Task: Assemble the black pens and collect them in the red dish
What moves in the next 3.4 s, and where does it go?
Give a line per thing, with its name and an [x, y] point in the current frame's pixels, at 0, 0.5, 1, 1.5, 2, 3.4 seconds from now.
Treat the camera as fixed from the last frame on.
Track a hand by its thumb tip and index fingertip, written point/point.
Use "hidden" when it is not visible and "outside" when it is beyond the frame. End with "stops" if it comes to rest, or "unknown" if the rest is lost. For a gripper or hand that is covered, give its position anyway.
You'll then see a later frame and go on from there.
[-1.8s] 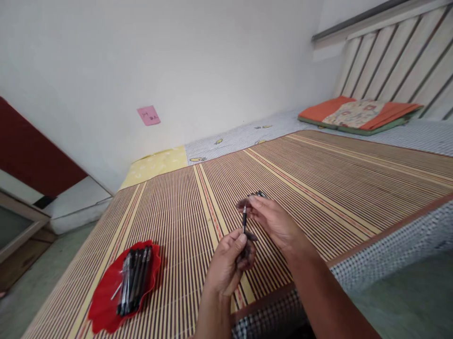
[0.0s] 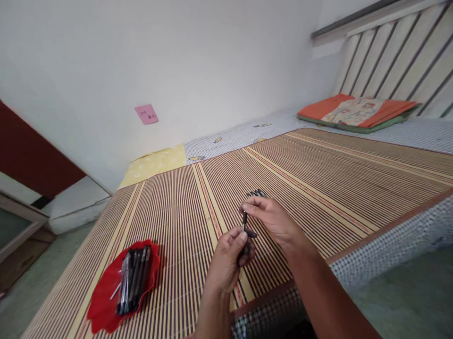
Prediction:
black pen: [243, 233] [221, 231] [218, 230] [221, 234] [231, 233] [195, 236]
black pen cap: hidden [250, 197] [246, 202] [240, 216] [243, 195] [192, 216]
left hand: [250, 231]/[254, 236] [227, 223]/[227, 225] [222, 222]/[225, 225] [224, 223]/[229, 225] [234, 226]/[239, 229] [197, 232]/[199, 231]
right hand: [240, 206]/[242, 209] [258, 206]/[253, 198] [255, 204]/[251, 201] [244, 217]/[240, 213] [241, 197]/[242, 194] [237, 206]/[236, 205]

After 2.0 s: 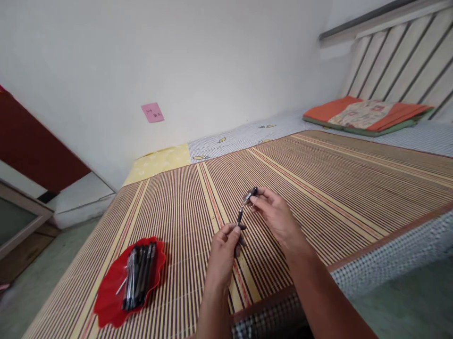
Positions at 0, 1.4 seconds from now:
black pen: [238, 233] [201, 234]
black pen cap: [251, 195] [198, 214]
left hand: [241, 225]/[246, 229] [204, 231]/[204, 230]
right hand: [249, 197]/[249, 194] [243, 206]/[242, 204]

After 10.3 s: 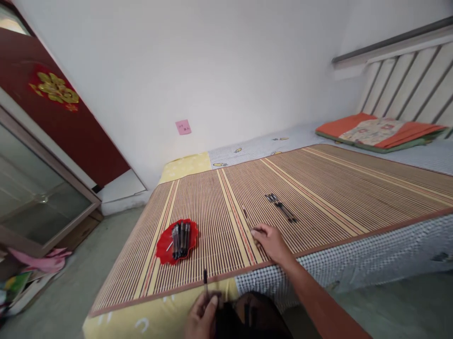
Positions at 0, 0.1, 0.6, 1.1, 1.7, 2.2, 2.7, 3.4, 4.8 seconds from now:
black pen barrel: [205, 284] [210, 272] [214, 290] [225, 301] [234, 308] [237, 311] [238, 311] [241, 315] [241, 314]
pen refill with tip: [249, 223] [239, 235] [230, 267] [246, 271] [263, 267] [263, 268] [263, 268] hidden hidden
left hand: [221, 294]/[220, 293] [225, 279]/[225, 275] [232, 298]/[231, 300] [242, 315]/[239, 322] [238, 311]/[246, 309] [242, 315]/[250, 314] [243, 317]/[251, 329] [242, 315]/[249, 323] [241, 313]/[247, 330]
right hand: [253, 230]/[251, 233] [240, 245]/[240, 249] [233, 271]/[231, 271] [245, 261]/[242, 265] [282, 242]/[278, 241] [280, 242]/[275, 240] [279, 242]/[272, 239] [242, 281]/[236, 281] [242, 268]/[232, 270]

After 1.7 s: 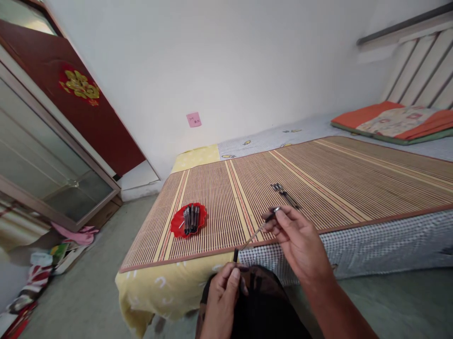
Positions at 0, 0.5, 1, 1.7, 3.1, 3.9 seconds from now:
left hand: [237, 267]/[245, 270] [240, 270]/[248, 273] [241, 271]/[247, 282] [240, 266]/[246, 276] [240, 267]/[245, 281] [239, 266]/[244, 281]
right hand: [276, 211]/[273, 212] [274, 212]/[271, 212] [273, 212]/[269, 212] [241, 241]/[236, 243] [241, 233]/[234, 236] [238, 238]/[236, 240]

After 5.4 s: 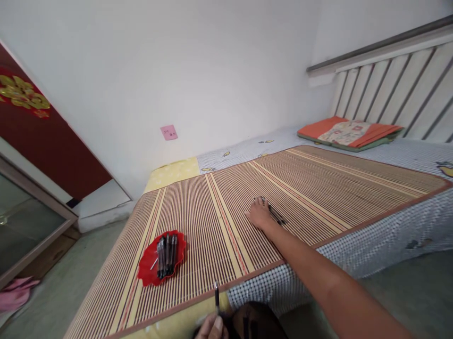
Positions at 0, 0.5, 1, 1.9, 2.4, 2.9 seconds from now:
black pen barrel: hidden hidden [212, 317] outside outside outside
black pen cap: hidden [247, 207] [238, 223] [237, 293] [230, 312] [222, 318]
right hand: [247, 211]/[254, 202] [260, 201]/[257, 200] [242, 222]/[236, 221] [239, 298]/[232, 270] [229, 323]/[223, 296] [222, 332]/[217, 308]

